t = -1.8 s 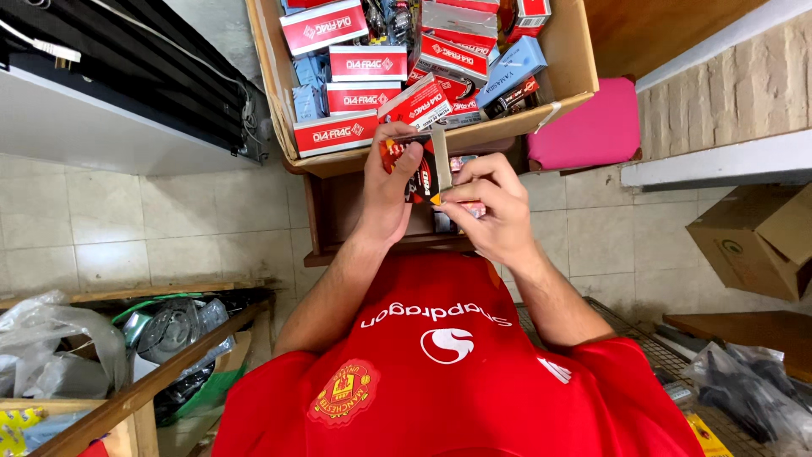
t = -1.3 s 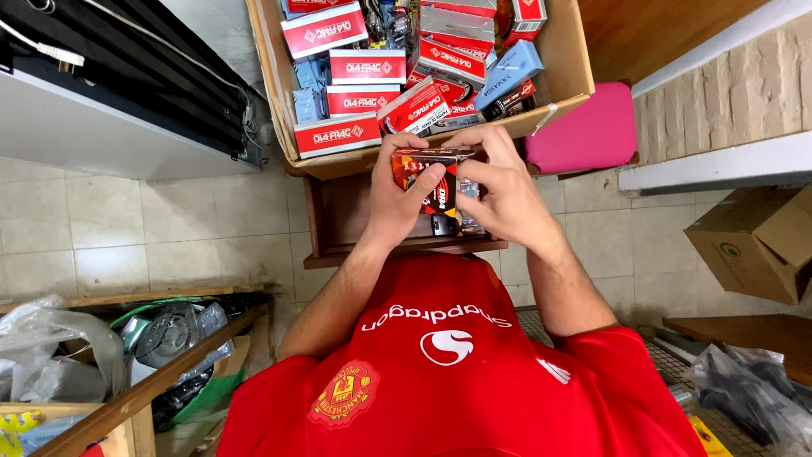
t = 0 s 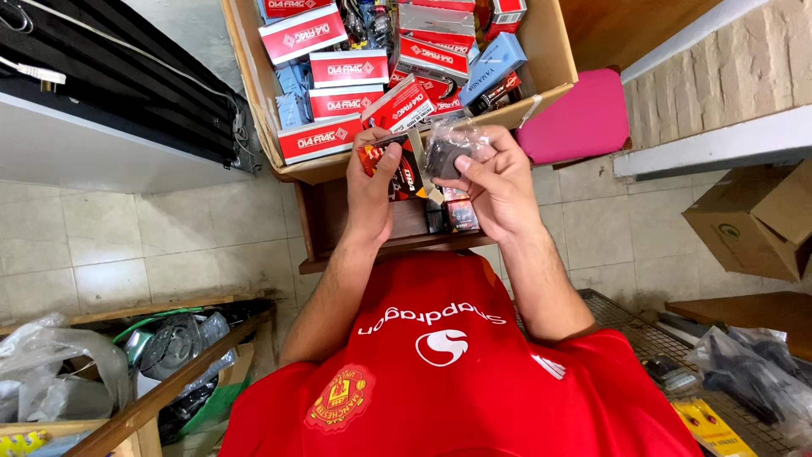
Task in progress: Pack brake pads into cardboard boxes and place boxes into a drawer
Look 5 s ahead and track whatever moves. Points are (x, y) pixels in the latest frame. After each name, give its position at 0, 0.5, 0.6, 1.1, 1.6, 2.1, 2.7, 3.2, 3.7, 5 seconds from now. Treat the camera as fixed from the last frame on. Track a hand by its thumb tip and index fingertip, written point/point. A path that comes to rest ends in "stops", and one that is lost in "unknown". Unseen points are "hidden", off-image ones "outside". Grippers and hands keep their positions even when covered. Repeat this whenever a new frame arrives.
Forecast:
black and red brake pad box: (396, 168) (400, 170) (400, 170) (408, 170) (410, 174) (421, 179) (428, 184) (417, 181) (417, 182) (453, 192)
brake pads in clear plastic bag: (450, 152) (456, 156) (452, 158) (449, 167) (437, 180) (436, 181) (435, 183) hidden hidden hidden
left hand: (394, 144)/(386, 133) (398, 145)/(402, 138) (397, 144)/(402, 138) (404, 148)/(398, 137) (400, 147)/(407, 139) (409, 151)/(438, 155) (411, 150)/(446, 158) (401, 151)/(406, 149) (414, 156)/(408, 149) (391, 246)/(389, 233)
right hand: (459, 160)/(469, 136) (456, 161)/(468, 134) (456, 161)/(464, 151) (440, 171)/(447, 161) (446, 207)/(454, 151) (407, 239)/(421, 181) (424, 228)/(451, 126) (432, 183)/(444, 145) (442, 176)/(448, 147) (462, 219)/(446, 176)

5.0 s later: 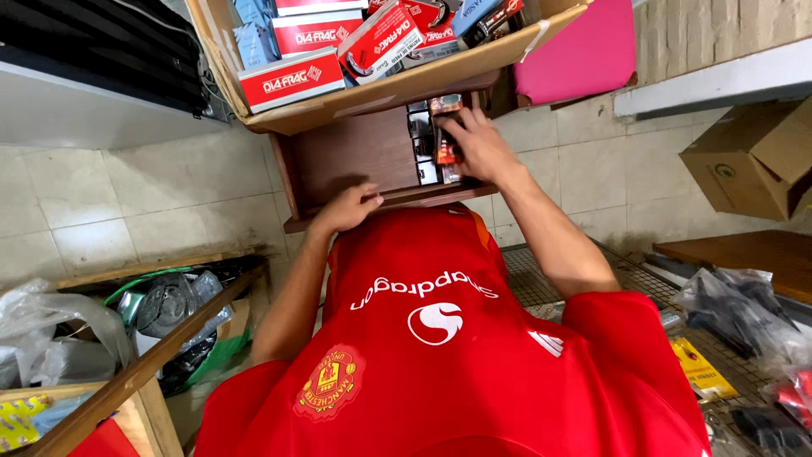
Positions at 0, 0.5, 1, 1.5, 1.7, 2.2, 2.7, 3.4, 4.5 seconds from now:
black and red brake pad box: (447, 140) (448, 141) (451, 134) (452, 120) (452, 120) (452, 120) (452, 120) hidden hidden
black and red brake pad box: (497, 24) (497, 24) (497, 24) (497, 24) (497, 24) (490, 20) (482, 16) (469, 73) (410, 125)
left hand: (381, 201)/(378, 187) (380, 204)/(372, 194) (381, 202)/(375, 194) (377, 193)/(371, 194) (372, 193)/(367, 198) (370, 188)/(362, 194) (369, 187)/(362, 193) (452, 104)/(432, 46) (418, 133)/(401, 103)
right hand: (457, 170)/(440, 122) (440, 140)/(434, 136) (438, 149)/(430, 136) (517, 5)/outside (495, 4)/(492, 5) (471, 6)/(469, 4) outside (507, 73)/(521, 28) (439, 124)/(472, 143)

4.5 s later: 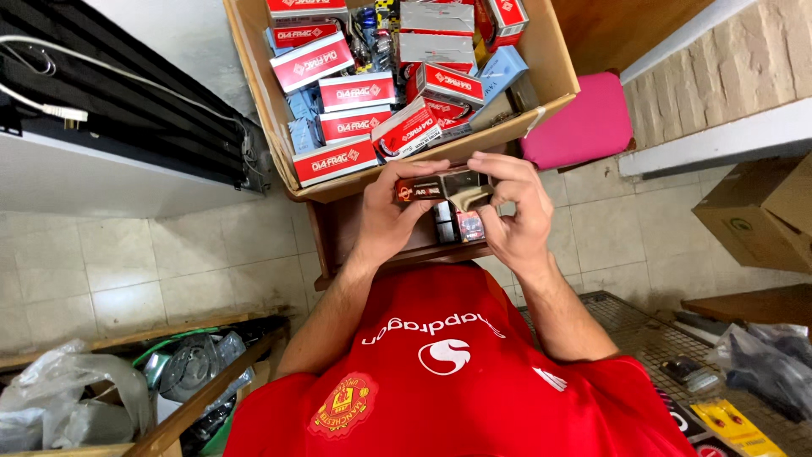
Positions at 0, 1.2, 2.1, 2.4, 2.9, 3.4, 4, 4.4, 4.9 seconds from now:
black and red brake pad box: (438, 189) (440, 193) (442, 197) (445, 196) (437, 191) (434, 192) (434, 197) (440, 217) (442, 244)
cardboard flap piece: (472, 197) (447, 198) (463, 189) (463, 174) (458, 172) (457, 167) (474, 189) (478, 225) (480, 248)
left hand: (445, 195)/(430, 172) (445, 207)/(428, 178) (454, 206)/(440, 159) (451, 211)/(441, 167) (445, 200)/(425, 157) (442, 193)/(426, 163) (443, 202)/(441, 170) (454, 224)/(455, 187) (451, 226)/(462, 210)
right hand: (464, 188)/(492, 202) (470, 208)/(466, 192) (470, 187)/(468, 177) (467, 157)/(473, 140) (446, 207)/(448, 185) (451, 193)/(451, 201) (455, 202)/(448, 178) (470, 213)/(474, 203) (466, 230)/(483, 230)

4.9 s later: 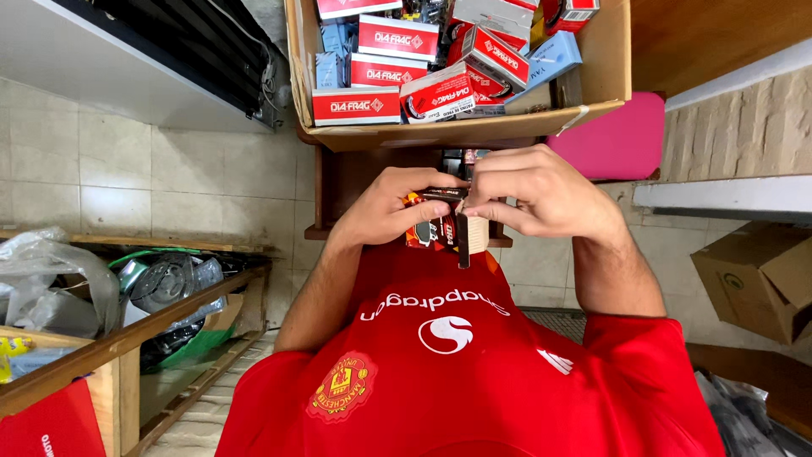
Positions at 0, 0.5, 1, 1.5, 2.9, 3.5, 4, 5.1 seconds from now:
black and red brake pad box: (435, 220) (433, 221) (418, 243) (412, 250) (401, 230) (421, 169) (439, 153) (433, 165)
cardboard flap piece: (473, 234) (468, 238) (447, 254) (439, 259) (442, 253) (489, 171) (531, 98) (531, 98)
left hand: (449, 203)/(466, 190) (446, 207)/(462, 191) (431, 235)/(444, 221) (423, 234)/(437, 225) (404, 212)/(411, 204) (414, 187)/(399, 155) (436, 167)/(429, 152) (432, 170)/(437, 150)
right hand: (463, 210)/(481, 216) (461, 219)/(467, 218) (444, 245)/(447, 247) (430, 263)/(431, 266) (424, 257)/(428, 252) (551, 92)/(584, 74) (448, 167)/(457, 157) (438, 187)/(448, 149)

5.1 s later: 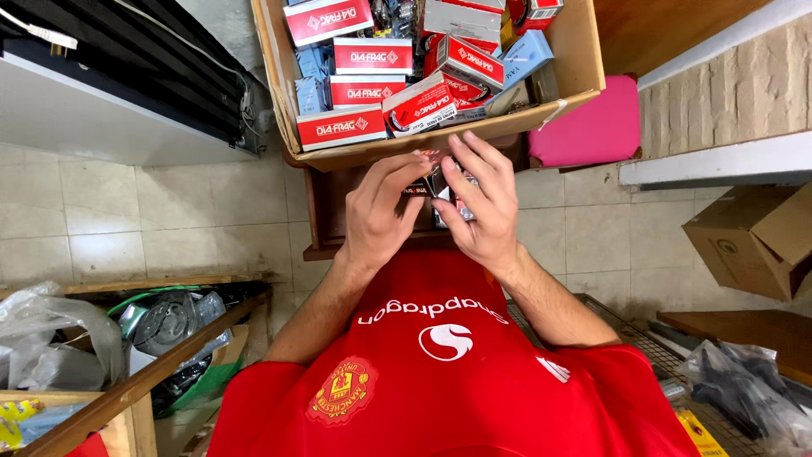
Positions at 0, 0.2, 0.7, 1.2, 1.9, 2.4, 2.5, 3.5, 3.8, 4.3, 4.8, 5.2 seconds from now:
black and red brake pad box: (429, 178) (440, 173) (444, 165) (436, 185) (468, 184) (502, 190) (487, 193) (467, 181) (469, 176) hidden hidden hidden
wooden drawer: (419, 218) (419, 218) (419, 218) (419, 218) (419, 218) (408, 202) (406, 202) (406, 215) (406, 213) (418, 181) (437, 150) (418, 136)
left hand: (427, 182)/(430, 164) (429, 181)/(436, 164) (435, 178)/(447, 174) (444, 196)/(439, 162) (456, 188)/(439, 152) (379, 256)/(393, 243) (392, 253)/(402, 244) (396, 278)/(404, 271) (396, 274)/(406, 267) (388, 239)/(403, 231) (388, 209)/(396, 196) (378, 212)/(381, 195)
right hand: (436, 199)/(441, 161) (444, 195)/(465, 156) (446, 193)/(470, 183) (448, 199)/(452, 176) (475, 214)/(469, 158) (491, 211)/(513, 166) (480, 215)/(495, 168) (452, 200)/(450, 181) (452, 198)/(452, 180) (480, 201)/(487, 172) (484, 196)/(500, 167) (487, 203)/(499, 176)

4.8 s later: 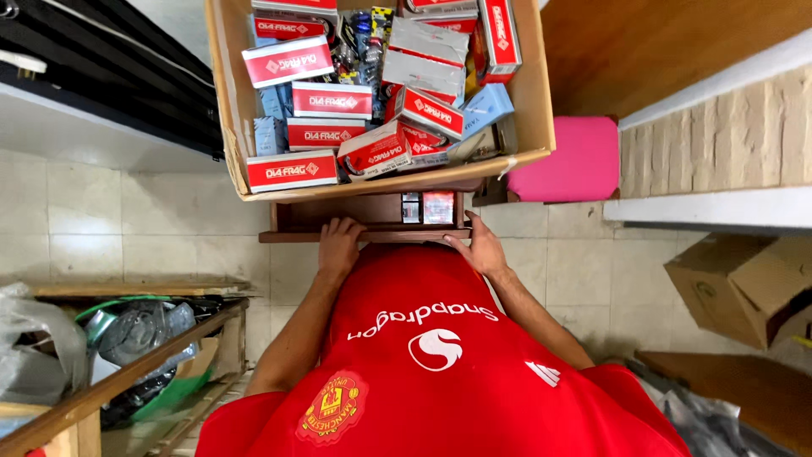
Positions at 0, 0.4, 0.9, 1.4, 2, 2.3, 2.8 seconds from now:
wooden drawer: (368, 216) (362, 211) (362, 213) (352, 225) (359, 241) (359, 243) (331, 245)
left hand: (354, 243)/(363, 230) (344, 245)/(348, 229) (315, 242)/(321, 232) (333, 253)/(341, 238) (336, 282)/(342, 272) (331, 283)/(339, 271) (333, 291)/(340, 274)
right hand: (446, 239)/(465, 210) (450, 245)/(466, 218) (410, 250)/(413, 232) (406, 246)/(403, 235) (411, 285)/(405, 269) (403, 291)/(400, 272) (278, 201)/(265, 160)

